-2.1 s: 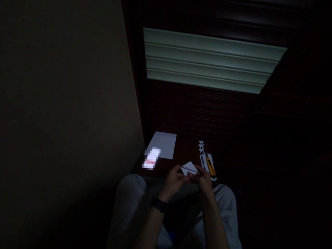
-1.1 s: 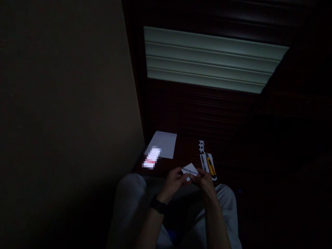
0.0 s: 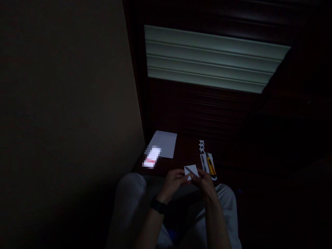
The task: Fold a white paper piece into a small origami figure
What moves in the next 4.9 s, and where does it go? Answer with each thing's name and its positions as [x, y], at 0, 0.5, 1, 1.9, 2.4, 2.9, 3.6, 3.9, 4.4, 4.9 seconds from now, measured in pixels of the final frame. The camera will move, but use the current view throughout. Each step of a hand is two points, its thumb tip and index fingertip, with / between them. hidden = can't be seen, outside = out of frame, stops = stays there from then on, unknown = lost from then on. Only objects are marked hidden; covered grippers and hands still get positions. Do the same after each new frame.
small folded white origami paper: [191, 172] [190, 170] [190, 168] [189, 170] [188, 170] [187, 172] [183, 161] [187, 161] [184, 163] [185, 164]
left hand: [190, 175]/[191, 175] [189, 176]/[191, 175] [188, 175]/[190, 174] [188, 175]/[189, 179] [182, 171]/[186, 177] [183, 172]/[187, 178] [181, 165]/[185, 167] [185, 168]/[188, 169] [184, 168]/[187, 168] [182, 168]/[185, 166]
right hand: [193, 174]/[191, 171] [192, 173]/[191, 168] [191, 173]/[192, 167] [190, 173]/[190, 168] [189, 174]/[190, 169] [189, 175]/[189, 170] [187, 169]/[187, 166] [190, 167]/[188, 168] [189, 169]/[187, 171] [188, 169]/[187, 171]

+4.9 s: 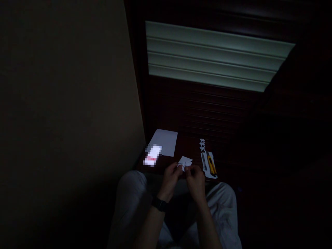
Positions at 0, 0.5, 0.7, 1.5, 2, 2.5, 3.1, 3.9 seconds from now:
left hand: [183, 166]/[185, 164] [185, 167]/[188, 169] [185, 167]/[188, 168] [182, 165]/[186, 164] [182, 165]/[185, 164] [182, 164]/[185, 163] [186, 167]/[189, 166] [187, 169]/[188, 171]
right hand: [189, 168]/[187, 169] [189, 167]/[188, 169] [189, 167]/[188, 169] [188, 166]/[189, 163] [189, 168]/[186, 165] [189, 167]/[187, 165] [191, 167]/[193, 166] [193, 167]/[196, 168]

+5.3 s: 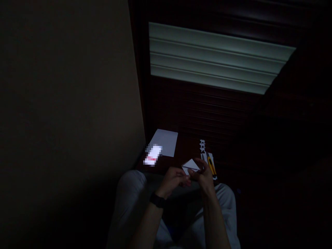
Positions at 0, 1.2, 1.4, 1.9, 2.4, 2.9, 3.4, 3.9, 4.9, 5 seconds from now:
small folded white origami paper: [190, 167] [191, 169] [189, 169] [188, 166] [188, 164] [189, 166] [187, 164] [187, 167] [182, 169] [181, 168]
left hand: [190, 176]/[189, 180] [191, 178]/[189, 182] [188, 178]/[186, 183] [187, 174]/[186, 178] [184, 167]/[182, 174] [186, 169]/[185, 176] [184, 169]/[184, 176] [184, 170]/[186, 171] [184, 169]/[185, 165] [183, 169]/[184, 164]
right hand: [191, 170]/[197, 159] [189, 169]/[192, 164] [188, 171]/[190, 164] [190, 171]/[193, 164] [190, 170]/[194, 162] [191, 171]/[196, 164] [190, 170]/[195, 163] stops

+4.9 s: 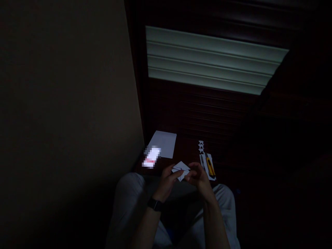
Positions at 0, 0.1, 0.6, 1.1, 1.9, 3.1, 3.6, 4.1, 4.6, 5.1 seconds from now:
small folded white origami paper: [181, 170] [180, 170] [181, 174] [182, 178] [183, 177] [182, 172] [182, 170] [183, 170] stops
left hand: [183, 171]/[184, 167] [182, 170]/[183, 166] [184, 174]/[186, 167] [183, 170]/[183, 175] [187, 172]/[188, 171] [185, 169]/[185, 162] stops
right hand: [187, 177]/[191, 166] [189, 177]/[191, 164] [191, 176]/[189, 171] [189, 179]/[187, 175] [189, 173]/[189, 173] [191, 167]/[189, 167] [191, 165]/[188, 166] [191, 166]/[189, 167] stops

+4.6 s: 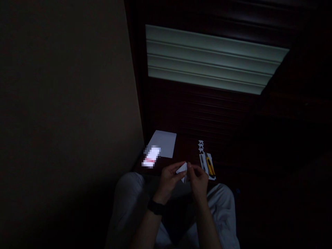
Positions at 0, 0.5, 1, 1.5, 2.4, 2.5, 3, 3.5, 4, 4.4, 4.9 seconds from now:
small folded white origami paper: [183, 171] [183, 172] [182, 174] [181, 175] [181, 176] [181, 176] [181, 179] [182, 181] [183, 177] [183, 174] [183, 171]
left hand: [186, 172]/[185, 162] [186, 172]/[185, 163] [187, 173]/[185, 163] [186, 174]/[185, 162] [185, 175]/[184, 164] [185, 176]/[185, 165] [184, 170]/[185, 172] [184, 173]/[186, 176] [186, 174]/[189, 177] [186, 173]/[188, 176] [181, 164]/[182, 164]
right hand: [191, 166]/[188, 168] [191, 166]/[188, 168] [190, 167]/[187, 169] [189, 168]/[187, 171] [187, 173]/[187, 175] [188, 173]/[188, 176] [186, 173]/[186, 177] [186, 178]/[188, 173] [188, 180]/[185, 166] [187, 178]/[185, 168] [188, 171]/[191, 158]

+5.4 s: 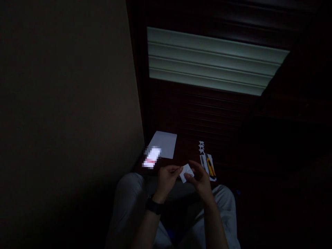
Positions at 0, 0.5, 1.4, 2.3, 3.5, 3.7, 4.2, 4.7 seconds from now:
right hand: [188, 175]/[190, 162] [184, 179]/[183, 171] [184, 178]/[183, 170] [185, 177]/[183, 170] [187, 182]/[185, 178] [186, 184]/[185, 179] [184, 180]/[185, 181] [185, 178]/[186, 176]

